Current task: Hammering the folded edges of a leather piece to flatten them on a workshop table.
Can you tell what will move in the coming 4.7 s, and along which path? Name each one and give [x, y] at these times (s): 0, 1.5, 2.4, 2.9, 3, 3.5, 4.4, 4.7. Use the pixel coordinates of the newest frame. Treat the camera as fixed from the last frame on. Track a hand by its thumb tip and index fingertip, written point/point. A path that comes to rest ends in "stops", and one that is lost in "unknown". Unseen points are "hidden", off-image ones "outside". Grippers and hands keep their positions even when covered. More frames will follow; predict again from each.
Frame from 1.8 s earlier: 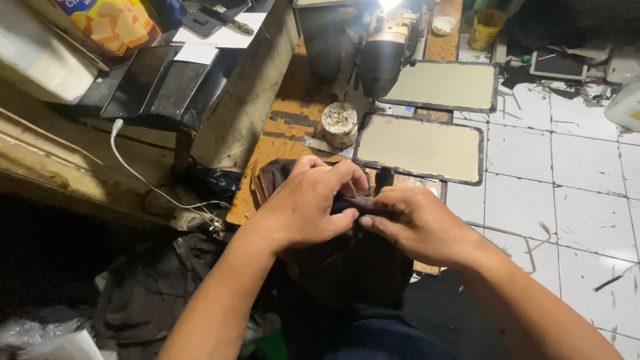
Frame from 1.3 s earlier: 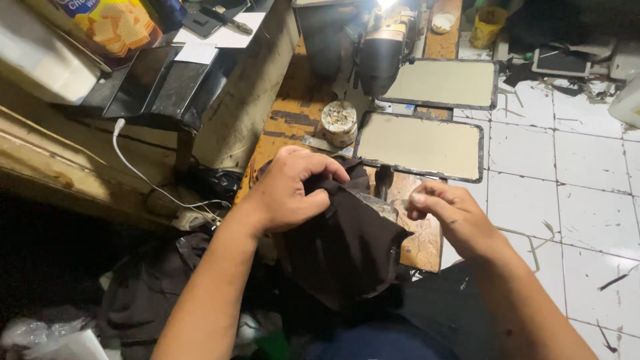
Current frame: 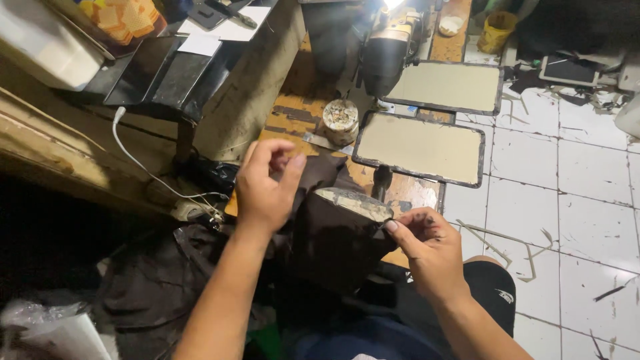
dark brown leather piece with fabric lining: [328, 225] [306, 171] [296, 182] stops
left hand: [301, 158]/[292, 151] [359, 207]/[351, 187] [373, 226]/[360, 180] [372, 225]/[360, 178] [372, 225]/[360, 178] [375, 228]/[359, 178] [371, 226]/[360, 185] [371, 227]/[359, 186]
right hand: [392, 222]/[399, 226] [376, 237]/[371, 218] [380, 212]/[382, 201] [376, 214]/[383, 207] [376, 214]/[381, 209] [386, 217]/[381, 208] [382, 217]/[387, 192] [369, 210]/[377, 188]

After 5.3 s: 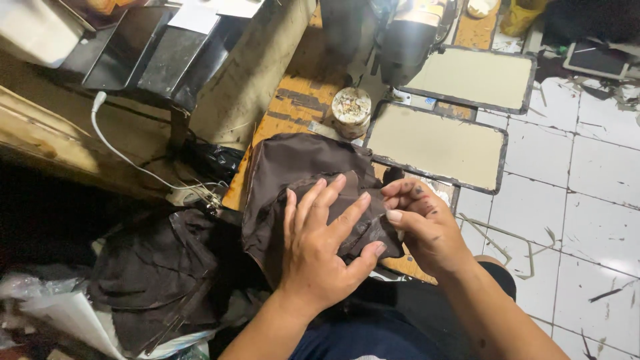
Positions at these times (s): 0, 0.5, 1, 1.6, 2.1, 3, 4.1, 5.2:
dark brown leather piece with fabric lining: [305, 187] [302, 188] [298, 190] [310, 188] [310, 188] [307, 189] [293, 190] [313, 246]
left hand: [379, 246]/[369, 200] [377, 247]/[368, 198] [380, 247]/[366, 197] [380, 245]/[374, 227] [380, 244]/[381, 217] [381, 247]/[378, 218] [376, 225]/[378, 226] [383, 222]/[371, 222]
right hand: [387, 217]/[386, 196] [386, 224]/[396, 190] [397, 211]/[392, 190] [392, 223]/[398, 222] [405, 225]/[400, 225] [392, 228]/[391, 227] [398, 231]/[395, 229] [400, 230]/[403, 229]

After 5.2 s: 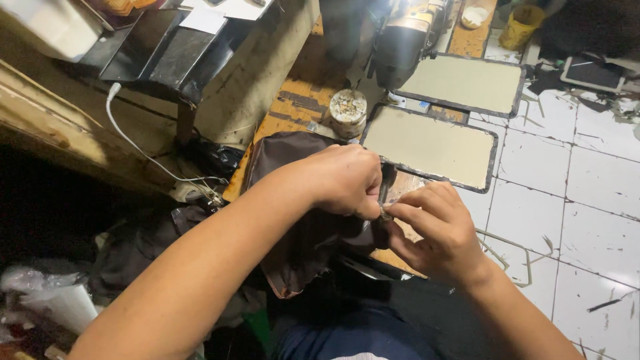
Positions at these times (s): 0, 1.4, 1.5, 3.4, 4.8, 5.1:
dark brown leather piece with fabric lining: [305, 230] [305, 174] [300, 180] [319, 150] [280, 175] [283, 175]
left hand: [371, 210]/[360, 209] [355, 229]/[352, 207] [355, 230]/[352, 220] [341, 181]/[338, 172] [358, 233]/[338, 175] [355, 238]/[339, 175]
right hand: [387, 216]/[389, 214] [380, 217]/[384, 203] [371, 217]/[378, 203] [443, 47]/[443, 48] [407, 261]/[418, 236] [409, 262]/[425, 236]

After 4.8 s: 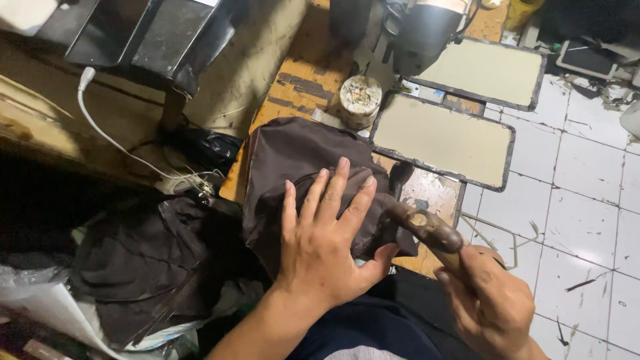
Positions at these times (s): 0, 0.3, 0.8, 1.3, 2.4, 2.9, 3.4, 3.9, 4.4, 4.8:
dark brown leather piece with fabric lining: [305, 180] [307, 179] [309, 177] [309, 180] [320, 197] [319, 201] [328, 201] [329, 200] [328, 197] [325, 195]
ball-peen hammer with wooden handle: [436, 238] [440, 239] [437, 234] [496, 231] [436, 210] stops
left hand: [396, 247]/[375, 181] [389, 250]/[375, 182] [396, 247]/[374, 182] [391, 251]/[373, 183] [357, 254]/[355, 255] [359, 256]/[358, 244] [357, 250]/[376, 237] [379, 256]/[388, 247] [377, 265]/[387, 250] [379, 265]/[389, 252]
right hand: [443, 274]/[459, 249] [443, 273]/[466, 248] [443, 271]/[458, 244] [485, 268]/[498, 245] [388, 250]/[390, 238] [395, 243]/[396, 235] [399, 245]/[404, 243] [400, 245]/[404, 242] [404, 242]/[406, 237] [398, 238]/[403, 239]

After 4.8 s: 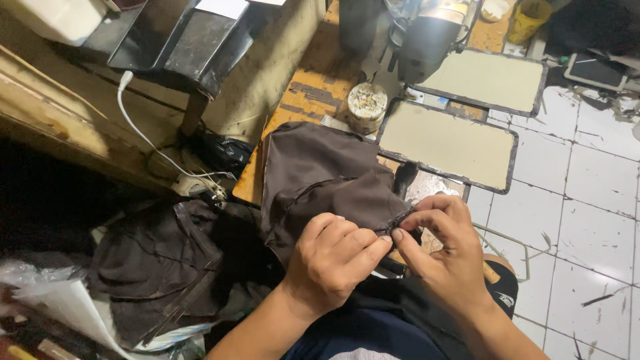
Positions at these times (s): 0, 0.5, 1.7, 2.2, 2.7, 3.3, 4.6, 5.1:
dark brown leather piece with fabric lining: [330, 188] [330, 190] [324, 178] [321, 179] [328, 177] [325, 178] [323, 169] [320, 169]
left hand: [378, 249]/[388, 239] [378, 248]/[388, 240] [383, 226]/[374, 229] [381, 227]/[375, 228] [380, 224]/[375, 227] [378, 223]/[376, 226] [388, 214]/[391, 211] [388, 212]/[387, 212]
right hand: [399, 231]/[403, 231] [399, 229]/[396, 230] [405, 229]/[393, 219] [396, 233]/[407, 231] [409, 235]/[406, 230] [401, 233]/[402, 228] [418, 230]/[419, 228] [402, 218]/[409, 221]

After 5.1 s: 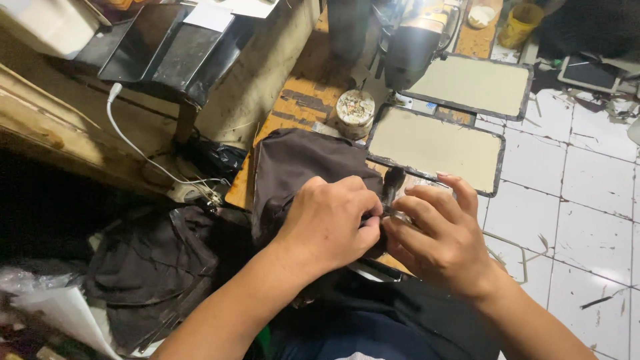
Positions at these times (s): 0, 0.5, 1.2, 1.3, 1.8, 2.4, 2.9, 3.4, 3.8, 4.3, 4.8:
dark brown leather piece with fabric lining: [305, 175] [306, 175] [328, 180] [328, 182] [317, 182] [306, 183] [306, 178] [303, 184] stops
left hand: [372, 216]/[372, 216] [375, 215]/[373, 216] [380, 220]/[375, 229] [378, 220]/[374, 231] [371, 229]/[369, 228] [377, 232]/[366, 235] [372, 226]/[372, 228] [372, 235]/[392, 211] [375, 237]/[388, 215] [375, 234]/[381, 218] [382, 233]/[385, 217]
right hand: [384, 222]/[391, 225] [400, 221]/[400, 220] [393, 230]/[391, 234] [391, 232]/[389, 234] [393, 231]/[391, 239] [389, 232]/[388, 235] [392, 237]/[397, 230] [393, 244]/[397, 227] [390, 244]/[400, 226] [393, 237]/[399, 224] [396, 242]/[401, 225]

